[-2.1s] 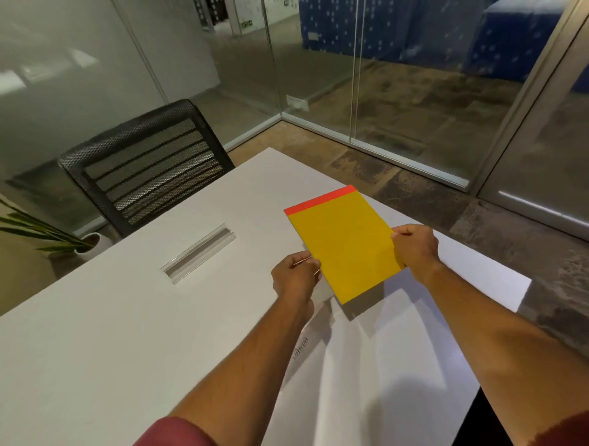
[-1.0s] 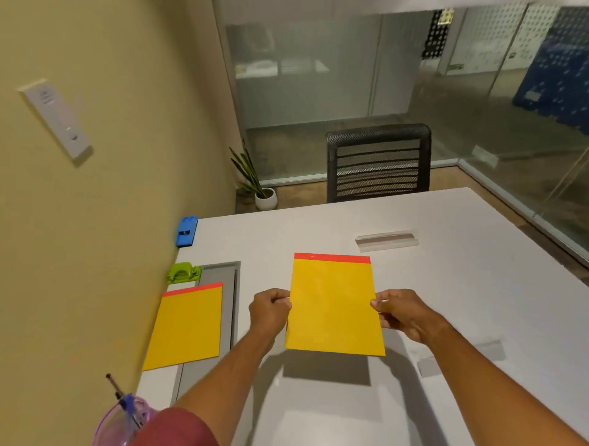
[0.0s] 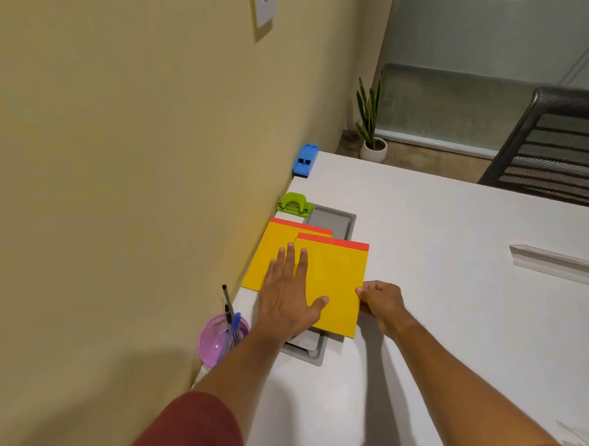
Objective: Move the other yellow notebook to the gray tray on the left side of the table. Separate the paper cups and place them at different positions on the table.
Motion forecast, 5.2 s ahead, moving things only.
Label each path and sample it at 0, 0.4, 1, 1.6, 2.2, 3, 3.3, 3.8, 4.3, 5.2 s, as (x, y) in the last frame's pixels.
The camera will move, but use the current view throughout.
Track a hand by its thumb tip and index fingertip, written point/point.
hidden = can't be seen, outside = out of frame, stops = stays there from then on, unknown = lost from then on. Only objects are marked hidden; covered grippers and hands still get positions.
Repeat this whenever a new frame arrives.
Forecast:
yellow notebook with red binding: (329, 282) (300, 263) (294, 261) (294, 259) (289, 258) stops
white paper cup: (188, 414) (188, 414) (188, 414) (188, 414) (188, 414) (188, 414) (188, 414) (188, 414) (196, 419) (366, 436)
left hand: (326, 292)/(300, 244) (310, 271)/(288, 228) (303, 264)/(281, 224) (303, 271)/(281, 228) (313, 297)/(292, 243) (279, 429)/(240, 356) outside/(179, 432) outside/(140, 439) outside/(159, 417) outside/(331, 382)
right hand: (357, 290)/(354, 291) (330, 269)/(328, 270) (319, 263)/(320, 267) (317, 260)/(324, 259) (326, 293)/(354, 255) (299, 418)/(330, 346) outside/(280, 401) outside/(225, 415) (208, 430)/(222, 409) outside

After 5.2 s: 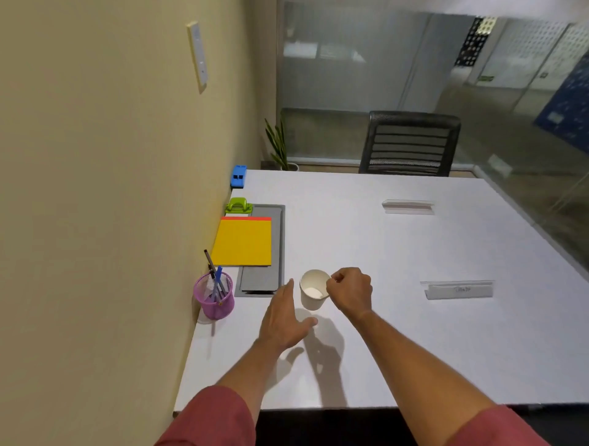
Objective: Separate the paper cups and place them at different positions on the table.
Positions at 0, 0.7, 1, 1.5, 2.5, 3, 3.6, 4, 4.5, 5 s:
white paper cup: (315, 286) (409, 268) (417, 269) (418, 267) (455, 252) (518, 269) (526, 280) (522, 280) stops
white paper cup: (313, 302) (421, 274) (430, 272) (427, 265) (439, 254) (455, 251) (456, 249) (457, 245) (462, 236) (479, 235)
left hand: (320, 316)/(291, 277) (416, 295)/(400, 271) (428, 292)/(413, 269) (424, 286)/(413, 265) (432, 281)/(419, 259) (446, 277)/(431, 257) (442, 275)/(430, 256) (443, 272)/(433, 254) (450, 265)/(438, 246) (473, 264)/(464, 246)
right hand: (339, 288)/(334, 290) (429, 270)/(423, 273) (432, 269)/(431, 273) (434, 267)/(435, 271) (476, 254)/(475, 256) (537, 273)/(541, 276) (540, 280)/(542, 284) (536, 281)/(534, 287) (503, 272)/(511, 277) (466, 254)/(475, 251)

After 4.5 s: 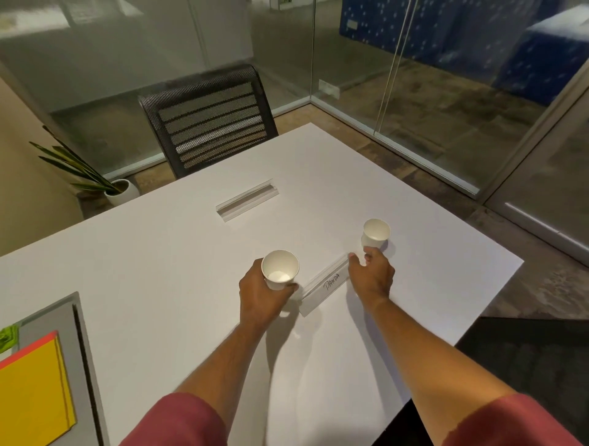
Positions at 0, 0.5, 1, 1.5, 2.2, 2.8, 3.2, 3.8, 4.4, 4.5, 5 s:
white paper cup: (280, 269) (292, 276) (375, 288) outside outside outside outside outside outside outside outside
left hand: (296, 286)/(275, 267) (309, 297)/(292, 273) (382, 323)/(368, 275) outside outside outside outside outside (499, 18)/outside (476, 15)/outside outside
right hand: (351, 255)/(362, 251) (294, 295)/(308, 270) (349, 302)/(390, 268) outside outside outside outside outside (511, 3)/outside outside outside

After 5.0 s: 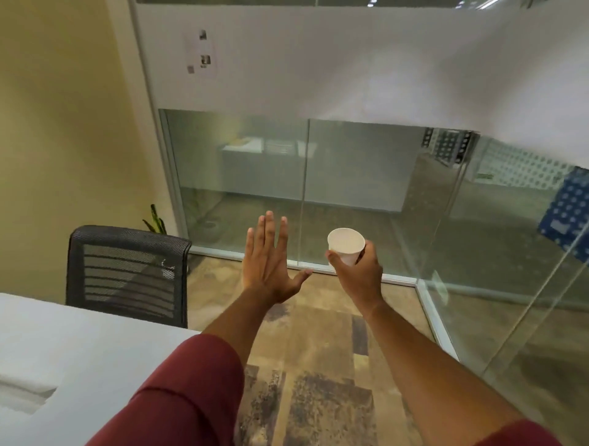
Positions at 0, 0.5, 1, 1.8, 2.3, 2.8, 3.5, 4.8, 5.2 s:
white paper cup: (346, 246) (306, 199) (266, 173) (188, 157) (120, 157) (51, 161) outside outside outside
left hand: (311, 265)/(280, 216) (279, 209)/(255, 180) (251, 185)/(229, 164) (182, 170)/(156, 155) (116, 171)/(85, 157) (57, 177)/(19, 166) outside outside outside
right hand: (328, 250)/(353, 240) (294, 199)/(308, 192) (259, 175)/(268, 170) (183, 160)/(187, 156) (115, 161)/(116, 156) (50, 167)/(44, 163) outside outside outside

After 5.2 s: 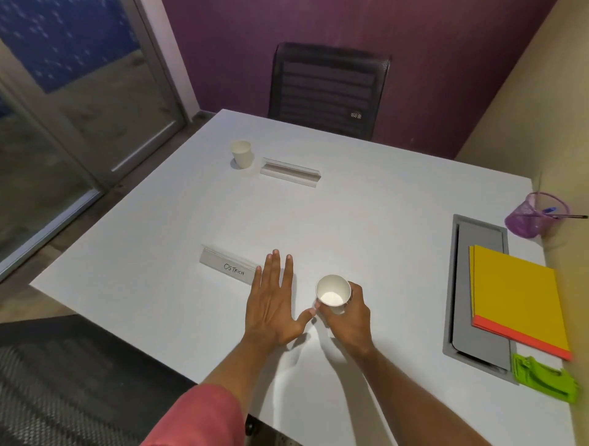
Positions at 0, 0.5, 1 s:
left hand: (316, 304)/(287, 255) (312, 300)/(284, 252) (319, 297)/(292, 242)
right hand: (316, 304)/(340, 286) (311, 306)/(340, 284) (335, 294)/(365, 268)

